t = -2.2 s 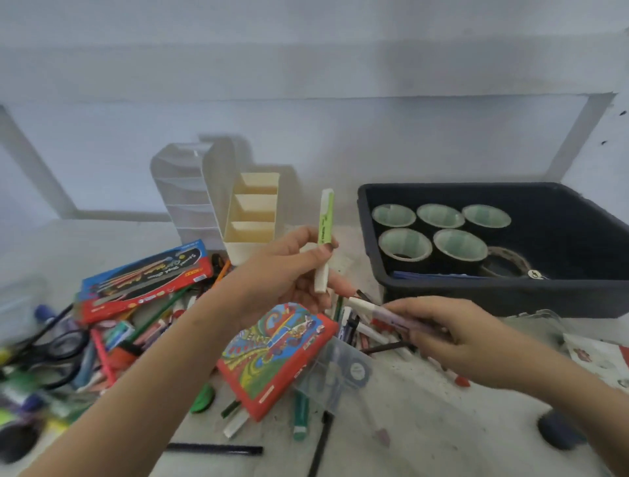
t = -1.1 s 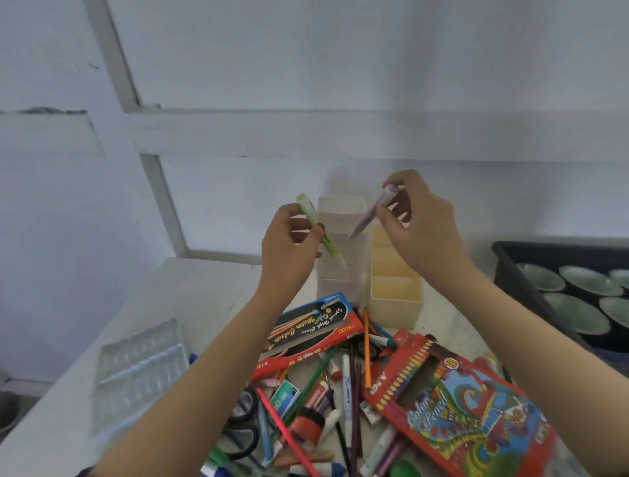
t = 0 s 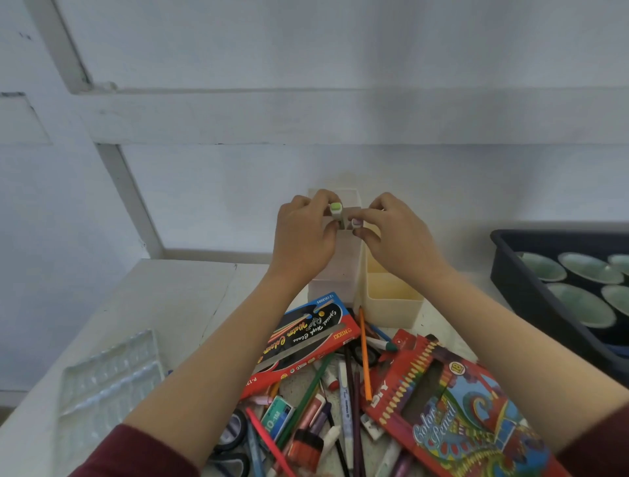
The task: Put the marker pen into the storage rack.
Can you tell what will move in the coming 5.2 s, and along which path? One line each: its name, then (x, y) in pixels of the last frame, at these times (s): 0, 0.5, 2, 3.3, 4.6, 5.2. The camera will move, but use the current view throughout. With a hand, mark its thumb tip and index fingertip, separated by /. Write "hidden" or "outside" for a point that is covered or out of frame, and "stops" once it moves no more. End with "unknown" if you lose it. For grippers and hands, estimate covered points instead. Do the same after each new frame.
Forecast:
light green marker: (337, 210) (347, 224) (343, 209) hidden (347, 226) (347, 226)
pink marker: (404, 465) (404, 465) (404, 465) (404, 465) outside outside
left hand: (331, 221)/(334, 206) (332, 230)/(348, 212) (347, 214)/(346, 203) (346, 213)/(351, 214) (368, 396)/(343, 397) (363, 394)/(344, 399)
right hand: (356, 224)/(352, 217) (366, 221)/(346, 213) (360, 234)/(355, 226) (358, 220)/(347, 212) (390, 452)/(369, 457) (405, 463)/(389, 471)

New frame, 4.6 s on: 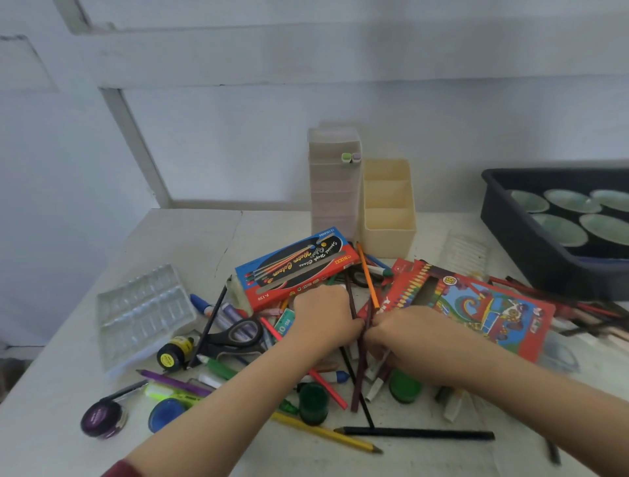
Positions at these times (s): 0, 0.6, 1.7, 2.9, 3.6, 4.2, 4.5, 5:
pale blue marker: hidden hidden (300, 190) (311, 136) (325, 151) (327, 156) stops
pink marker: (380, 379) (386, 381) (357, 225) (337, 154) stops
left hand: (365, 304)/(343, 305) (361, 303)/(345, 307) (299, 192)/(315, 196) (318, 144)/(321, 136) (329, 148)/(320, 149) (324, 155)/(323, 156) (324, 152)/(320, 162) (317, 158)/(314, 144)
right hand: (383, 339)/(366, 345) (396, 346)/(382, 355) (361, 226)/(360, 221) (343, 161)/(338, 153) (343, 165)/(342, 158) (343, 165)/(342, 158) (341, 166)/(342, 159) (341, 166)/(335, 156)

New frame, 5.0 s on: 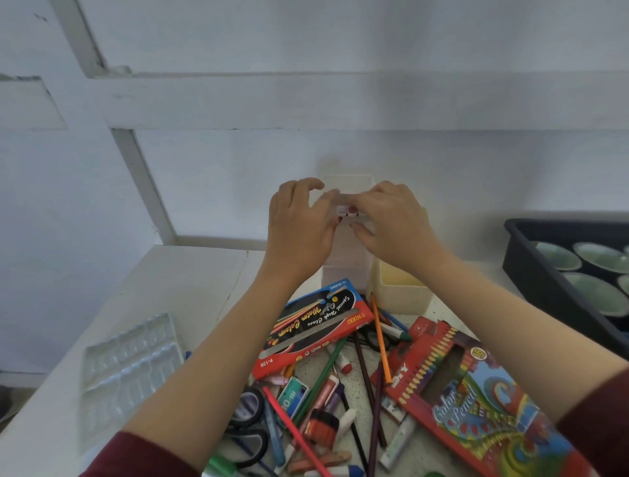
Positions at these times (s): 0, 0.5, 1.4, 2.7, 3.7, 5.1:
coral red marker: (323, 395) (322, 401) (334, 388) (333, 209) stops
purple marker: hidden hidden hidden hidden (243, 393) (236, 379)
orange marker: hidden hidden (285, 360) (285, 360) (285, 360) (323, 294)
red and blue watercolour box: (312, 325) (320, 317) (303, 319) (328, 329) stops
left hand: (333, 213)/(329, 196) (292, 353)/(299, 354) (248, 364)/(272, 342) (320, 236)/(320, 234) (274, 290)/(284, 286) (234, 372)/(249, 359)
right hand: (357, 220)/(351, 209) (342, 386)/(328, 389) (348, 361)/(344, 359) (335, 214)/(334, 207) (313, 277)/(306, 268) (331, 316)/(324, 314)

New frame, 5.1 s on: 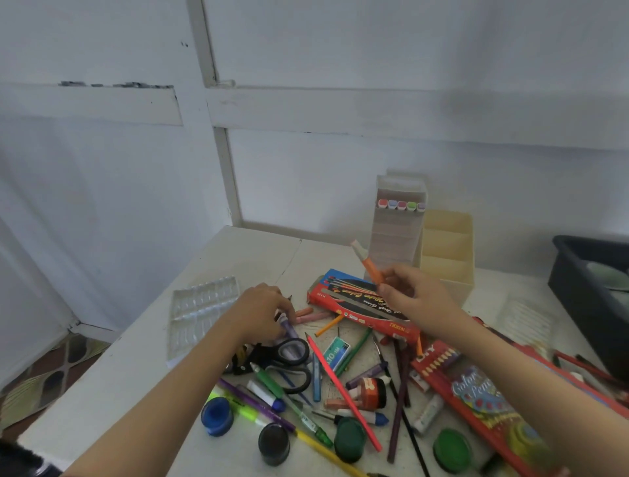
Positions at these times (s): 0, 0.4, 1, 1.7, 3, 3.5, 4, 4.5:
purple marker: (289, 329) (309, 322) (352, 240) (398, 222) (405, 233) stops
orange marker: (371, 267) (399, 270) (416, 250) (421, 232) (414, 237) stops
clear plastic paint tray: (201, 315) (201, 315) (201, 315) (201, 315) (201, 315) (201, 315) (210, 305) (220, 301)
left hand: (288, 324)/(300, 318) (296, 299)/(298, 303) (331, 220)/(336, 217) (412, 226)/(403, 220) (403, 230)/(407, 224) (362, 245)/(375, 236) (250, 323)/(218, 312) (225, 320)/(226, 302)
right hand: (376, 285)/(370, 282) (418, 268)/(404, 276) (432, 250)/(422, 253) (419, 238)/(416, 232) (412, 229)/(410, 231) (417, 237)/(411, 230) (362, 314)/(371, 280) (344, 317)/(340, 298)

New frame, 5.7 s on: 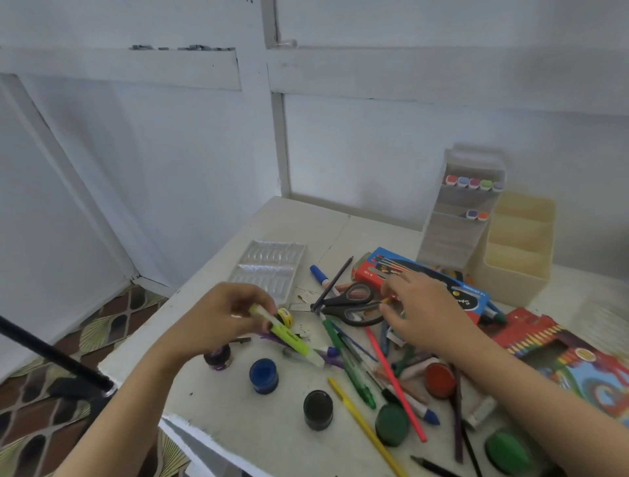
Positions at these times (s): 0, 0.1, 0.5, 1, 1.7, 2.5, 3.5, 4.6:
neon yellow marker: (287, 335) (284, 297) hidden hidden (244, 289) (301, 252) (455, 184) (450, 210)
blue marker: hidden hidden hidden (276, 295) (279, 295) (332, 275) (469, 211) (462, 213)
clear plastic paint tray: (267, 270) (267, 270) (267, 270) (291, 248) stops
black-handled scissors: (349, 305) (350, 304) (342, 307) (336, 305) (352, 318) stops
left hand: (270, 324)/(281, 318) (260, 286)/(269, 277) (259, 211)/(268, 209) (282, 273)/(290, 267) (254, 258)/(260, 239) (297, 221)/(305, 213) (445, 189)/(469, 170) (445, 208)/(451, 205)
right hand: (376, 298)/(379, 292) (373, 293)/(375, 285) (347, 305)/(341, 289) (344, 301)/(339, 288) (277, 288)/(269, 286) (334, 257)/(336, 262) (471, 218)/(469, 204) (465, 221)/(469, 215)

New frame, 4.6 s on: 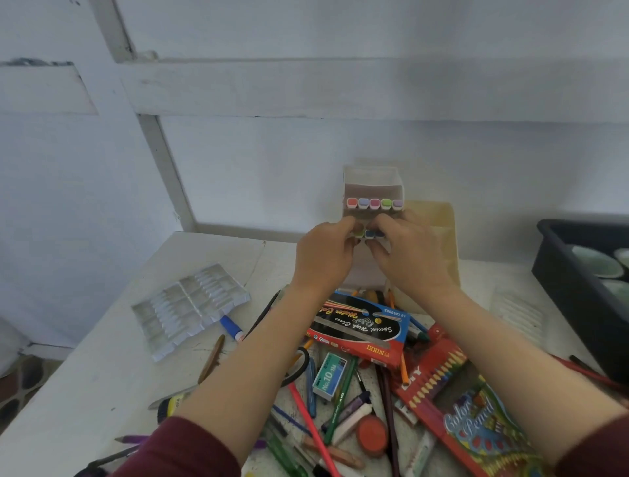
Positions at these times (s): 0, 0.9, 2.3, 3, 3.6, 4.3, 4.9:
red and blue watercolour box: (354, 328) (336, 322) (273, 315) (215, 332) stops
red colour pencil boxes: (477, 413) (477, 413) (477, 413) (477, 413) (524, 475) (410, 422) (324, 410)
black-handled scissors: (293, 366) (269, 362) (209, 321) (189, 347) (167, 375) stops
left hand: (352, 232)/(358, 227) (289, 336)/(299, 324) (213, 304)/(217, 299) (202, 320)/(187, 296) (313, 343)/(322, 321) (355, 325)/(355, 315) (355, 325)/(358, 304)
right hand: (374, 242)/(376, 236) (360, 360)/(364, 298) (300, 338)/(311, 322) (351, 376)/(357, 334) (458, 408)/(500, 333) (436, 328)/(434, 304) (575, 443)/(563, 379)

